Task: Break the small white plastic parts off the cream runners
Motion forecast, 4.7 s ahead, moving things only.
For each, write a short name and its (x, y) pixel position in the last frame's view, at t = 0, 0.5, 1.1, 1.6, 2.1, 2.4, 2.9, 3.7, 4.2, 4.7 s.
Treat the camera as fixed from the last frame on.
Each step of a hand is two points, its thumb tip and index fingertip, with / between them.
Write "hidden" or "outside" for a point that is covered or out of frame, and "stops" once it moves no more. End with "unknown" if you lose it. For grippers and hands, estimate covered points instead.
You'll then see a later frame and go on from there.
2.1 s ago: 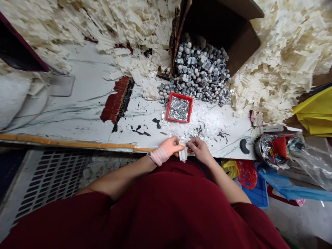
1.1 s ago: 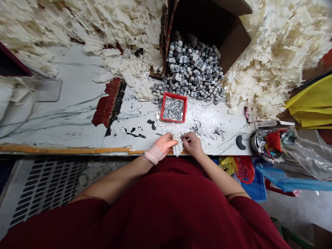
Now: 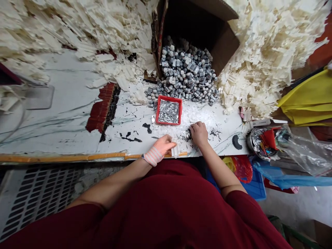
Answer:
cream plastic runner: (175, 150) (176, 149) (181, 148) (181, 148) (181, 149) (182, 149) (181, 149) (179, 145) (176, 148) (172, 147)
left hand: (178, 144)/(172, 142) (179, 143)/(174, 141) (183, 144)/(176, 141) (184, 142)/(177, 139) (182, 143)/(178, 140) (182, 144)/(177, 141) (185, 143)/(180, 141) (182, 140)/(182, 140) (180, 143)/(179, 139) (175, 141)/(173, 138)
right hand: (190, 128)/(189, 129) (181, 138)/(181, 139) (184, 136)/(184, 138) (183, 137)/(185, 140) (186, 136)/(187, 138) (184, 138)/(185, 140) (217, 125)/(216, 123) (181, 138)/(182, 138) (182, 134)/(183, 129) (209, 105)/(209, 104)

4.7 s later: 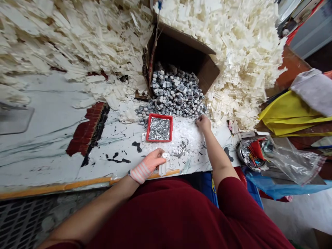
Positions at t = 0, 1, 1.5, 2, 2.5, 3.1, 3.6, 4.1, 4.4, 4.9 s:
cream plastic runner: (163, 166) (167, 159) (168, 157) (167, 162) (167, 157) (164, 155) (161, 155) (160, 156) (158, 156) (101, 201)
flat cream plastic cover piece: hidden (217, 126) (199, 132) (170, 157) hidden hidden hidden hidden hidden hidden
left hand: (166, 160)/(165, 156) (171, 154)/(168, 151) (172, 151)/(170, 149) (169, 158)/(169, 157) (171, 160)/(171, 155) (164, 158)/(161, 147) (163, 162)/(160, 150) (165, 162)/(160, 151) (161, 163)/(160, 152) (125, 180)/(128, 177)
right hand: (199, 120)/(200, 119) (213, 125)/(216, 124) (203, 133)/(204, 129) (170, 157)/(173, 152) (169, 154)/(175, 159) (163, 166)/(172, 158) (162, 169)/(171, 160) (158, 166)/(166, 158) (155, 175)/(163, 160) (160, 173)/(160, 163)

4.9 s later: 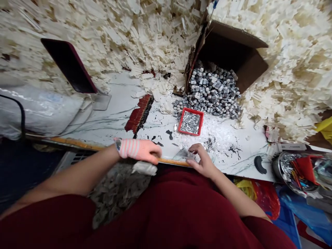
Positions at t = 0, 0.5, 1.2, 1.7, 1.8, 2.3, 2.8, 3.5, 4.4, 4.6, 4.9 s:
cream plastic runner: hidden hidden (172, 153) (184, 156) (185, 156) (192, 157) (191, 161) (191, 163) (194, 159) (193, 160) (191, 158)
left hand: (161, 158)/(163, 157) (167, 134)/(166, 134) (177, 147)/(176, 142) (190, 150)/(188, 149) (191, 150)/(188, 149) (196, 152)/(193, 149) (196, 155)/(191, 153) (196, 157)/(191, 154) (196, 153)/(191, 151) stops
right hand: (189, 160)/(190, 151) (218, 152)/(217, 150) (209, 151)/(205, 150) (208, 151)/(204, 149) (207, 151)/(203, 150) (198, 147)/(197, 148) (196, 150)/(196, 152) (210, 145)/(207, 143) (197, 150)/(197, 152) (199, 149)/(198, 152) (207, 140)/(206, 141)

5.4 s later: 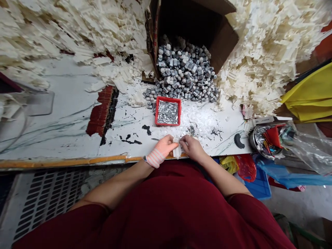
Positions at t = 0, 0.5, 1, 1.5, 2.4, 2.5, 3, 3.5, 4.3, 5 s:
cream plastic runner: (177, 150) (175, 149) (177, 149) (180, 151) (174, 148) (175, 147) (172, 151) (169, 146) (167, 135) (175, 140)
left hand: (179, 144)/(174, 143) (178, 142)/(174, 142) (180, 143)/(175, 142) (182, 145)/(178, 143) (179, 141)/(178, 140) (178, 141)/(179, 139) (174, 145)/(172, 141) (171, 141)/(168, 138) (170, 131)/(165, 129) (177, 135)/(175, 132)
right hand: (180, 142)/(180, 143) (190, 126)/(189, 127) (182, 138)/(183, 139) (206, 125)/(205, 126) (178, 139)/(177, 139) (178, 138)/(178, 135) (188, 96)/(188, 95) (187, 83)/(188, 81) (169, 136)/(169, 133) (223, 102)/(225, 103)

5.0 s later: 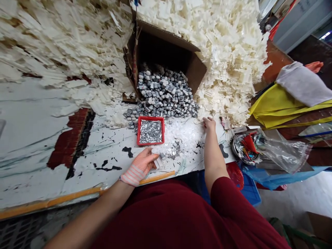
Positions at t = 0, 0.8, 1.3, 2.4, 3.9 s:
cream plastic runner: (158, 160) (155, 161) (155, 162) (148, 160) (139, 159)
left hand: (160, 154)/(159, 151) (155, 154)/(152, 152) (158, 158)/(156, 151) (147, 172)/(149, 155) (140, 167)/(141, 155)
right hand: (204, 116)/(206, 117) (161, 158)/(167, 157) (160, 158)/(166, 158) (149, 175)/(159, 165) (138, 180)/(142, 164)

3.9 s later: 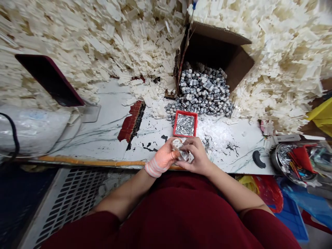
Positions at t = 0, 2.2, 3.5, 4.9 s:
cream plastic runner: hidden (181, 162) (187, 162) (190, 170)
left hand: (180, 152)/(179, 143) (185, 156)/(183, 154) (191, 156)/(188, 155) (192, 165)/(188, 162)
right hand: (176, 163)/(180, 150) (207, 157)/(203, 154) (207, 152)/(205, 150) (194, 161)/(196, 163)

